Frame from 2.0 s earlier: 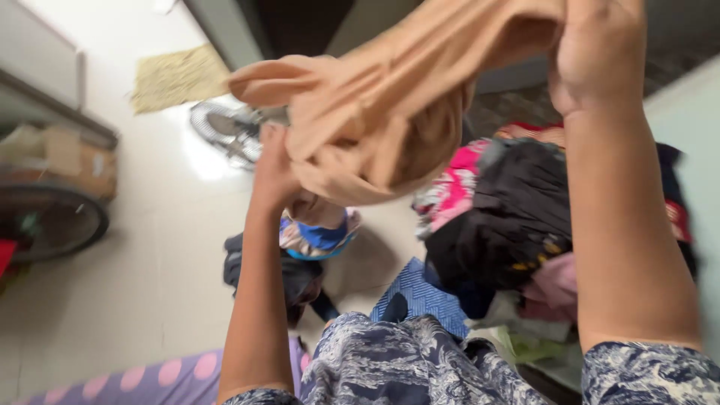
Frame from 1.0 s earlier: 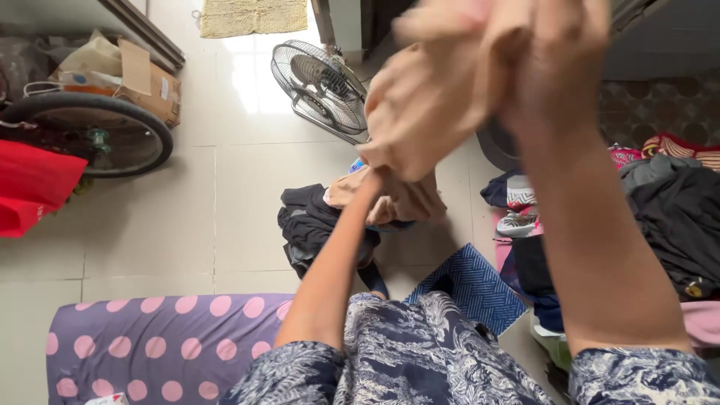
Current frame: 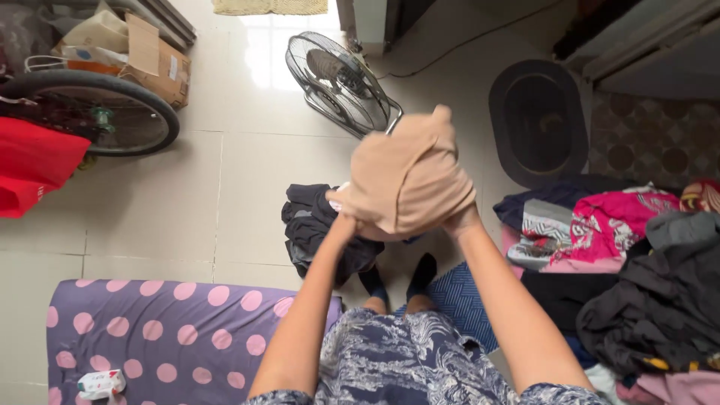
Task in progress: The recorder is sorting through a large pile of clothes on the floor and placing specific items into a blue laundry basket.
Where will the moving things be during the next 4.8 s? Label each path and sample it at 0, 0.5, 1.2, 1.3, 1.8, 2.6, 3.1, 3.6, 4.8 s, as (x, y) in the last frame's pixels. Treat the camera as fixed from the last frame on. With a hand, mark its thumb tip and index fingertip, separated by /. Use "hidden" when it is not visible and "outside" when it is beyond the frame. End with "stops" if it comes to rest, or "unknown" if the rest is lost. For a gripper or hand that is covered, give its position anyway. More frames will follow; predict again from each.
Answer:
beige garment: (405, 180) (393, 203) (395, 188) (395, 188) (394, 175) (393, 191) (385, 195) (401, 159) (432, 202)
light pink garment: (681, 389) (681, 389) hidden hidden hidden hidden hidden hidden outside
left hand: (363, 216)/(369, 213) (370, 202)/(351, 187) (371, 211)/(357, 198) (360, 208)/(345, 197) (349, 185)/(321, 180) (373, 212)/(373, 211) (368, 211)/(361, 206) (390, 183)/(375, 162) (665, 329)/(677, 311)
right hand: (459, 172)/(437, 163) (433, 202)/(446, 175) (422, 218)/(449, 215) (419, 217)/(448, 220) (428, 166)/(440, 158) (386, 206)/(394, 169) (390, 198)/(394, 164) (415, 182)/(427, 152) outside

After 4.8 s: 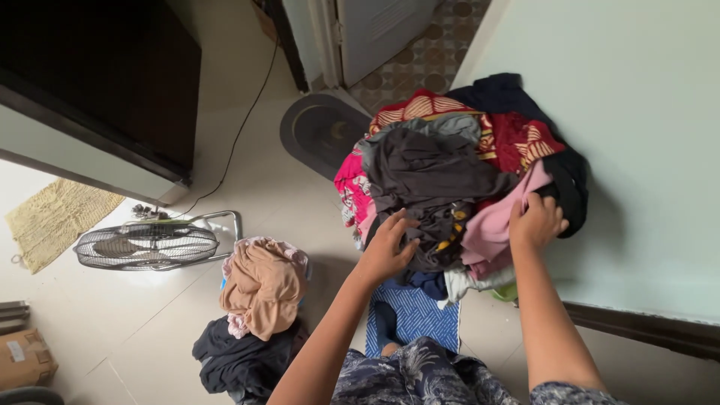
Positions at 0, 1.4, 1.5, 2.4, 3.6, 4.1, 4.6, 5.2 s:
dark gray T-shirt with yellow print: (428, 186) (419, 183) (421, 190) (309, 285) outside outside (230, 374) (230, 374)
small gray garment: (433, 126) (433, 126) (427, 125) (321, 144) (249, 291) stops
light pink garment: (501, 219) (527, 211) stops
left hand: (416, 244)/(416, 224) (422, 203)/(418, 196) (414, 220)/(411, 207) (182, 312)/(191, 301) outside outside outside/(244, 395) (260, 345)/(254, 336)
right hand: (513, 203)/(532, 202) (508, 125)/(515, 119) (478, 125)/(490, 103) (359, 91)/(361, 103) (250, 311)/(246, 302) (249, 329)/(248, 326) (245, 348)/(241, 344) (267, 299)/(263, 300)

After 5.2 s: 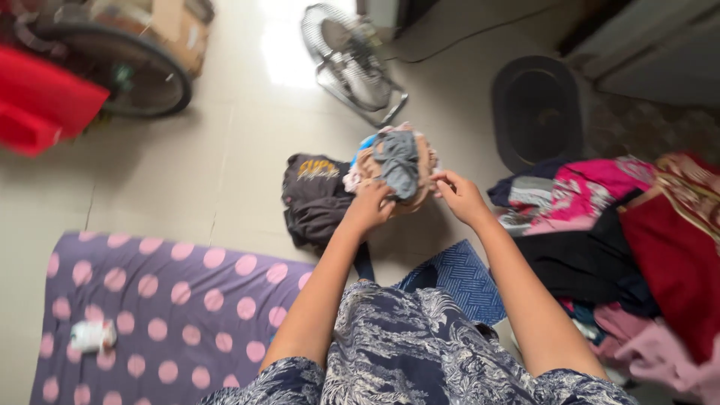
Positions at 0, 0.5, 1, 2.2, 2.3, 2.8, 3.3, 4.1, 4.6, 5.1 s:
red and gold fringed mat: (675, 242) (675, 242) (675, 242) outside outside (558, 120) (378, 133) (309, 200) stops
light pink garment: (669, 360) (669, 360) (690, 338) (641, 332) (650, 325) (618, 279) (637, 277) stops
left hand: (394, 205)/(394, 194) (573, 214)/(595, 199) (687, 329)/outside outside outside (588, 105)/(581, 92) (315, 130)/(319, 117) (315, 252)/(314, 237) (337, 206)/(334, 192) (446, 195)/(453, 168)
right hand: (438, 182)/(430, 179) (644, 217)/(632, 208) (698, 351)/outside outside outside (704, 277)/(706, 288) (486, 190)/(485, 176) (390, 196)/(386, 193) (390, 191)/(385, 188) (507, 185)/(496, 181)

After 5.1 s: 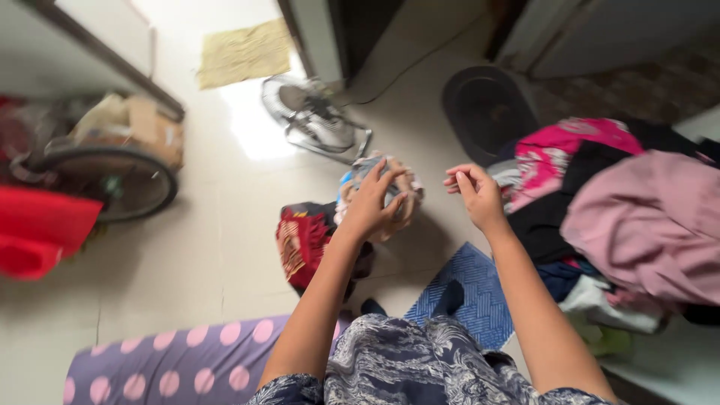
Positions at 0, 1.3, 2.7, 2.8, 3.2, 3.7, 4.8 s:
light pink garment: (652, 225) (558, 204) (397, 76) (384, 86) (347, 103) (313, 167) (433, 148)
black garment: (557, 208) outside (635, 220) (630, 211) (645, 226) stops
left hand: (404, 199)/(402, 173) (645, 260)/(648, 205) (396, 53)/(423, 32) (392, 67)/(411, 51) (308, 86)/(317, 64) (294, 141)/(308, 142) (371, 213)/(372, 218)
right hand: (456, 174)/(447, 174) (707, 228)/(712, 230) (711, 225)/outside (637, 229)/(686, 210) (482, 180)/(505, 135) (419, 160)/(411, 154) (450, 138)/(451, 132)

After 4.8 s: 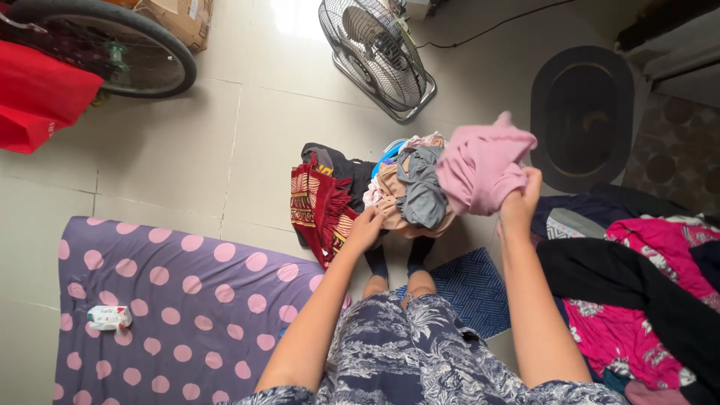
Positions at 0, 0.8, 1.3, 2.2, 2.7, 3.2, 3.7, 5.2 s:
light pink garment: (484, 166) (418, 183) (404, 176) stops
black garment: (636, 292) (636, 292) (636, 292) (636, 292) (636, 292) (630, 309) (639, 298) (692, 279)
hot pink patterned garment: (636, 304) (636, 304) (636, 304) (636, 304) (636, 304) (636, 304) (636, 304) (542, 189)
left hand: (385, 215)/(384, 218) (382, 223)/(391, 209) (373, 218)/(376, 206) (499, 274)/(520, 263) (603, 336)/(623, 328) (611, 337)/(633, 330) (610, 336)/(631, 330) (524, 162)/(534, 163)
right hand: (514, 177)/(518, 172) (459, 166)/(454, 163) (441, 190)/(445, 168) (552, 264)/(551, 252) (668, 359)/(718, 356) (645, 323)/outside outside outside

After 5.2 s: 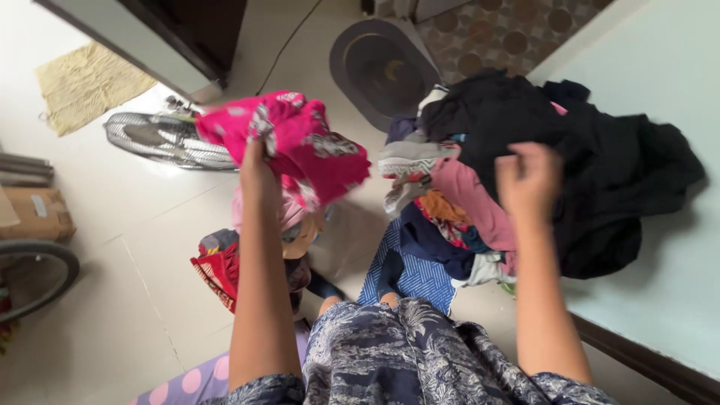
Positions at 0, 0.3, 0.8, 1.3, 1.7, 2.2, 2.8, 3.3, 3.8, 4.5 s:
hot pink patterned garment: (292, 144) (321, 180) (295, 181) (234, 198) (251, 200) (225, 197) (274, 207) (259, 195) (238, 182) (265, 181)
left hand: (258, 137)/(267, 133) (271, 174)/(281, 167) (235, 245)/(241, 245) (236, 238)/(239, 235) (238, 243)/(240, 243) (227, 228)/(212, 222) (287, 235)/(279, 222) (259, 227)/(257, 216) (269, 197)/(262, 184) (397, 172)/(405, 151)
right hand: (506, 159)/(516, 149) (347, 213)/(350, 190) (322, 168)/(316, 166) (259, 185)/(253, 181) (273, 196)/(268, 187) (252, 216)/(245, 178) (287, 227)/(279, 199) (280, 220)/(272, 187) (279, 200)/(283, 165) (470, 148)/(507, 128)

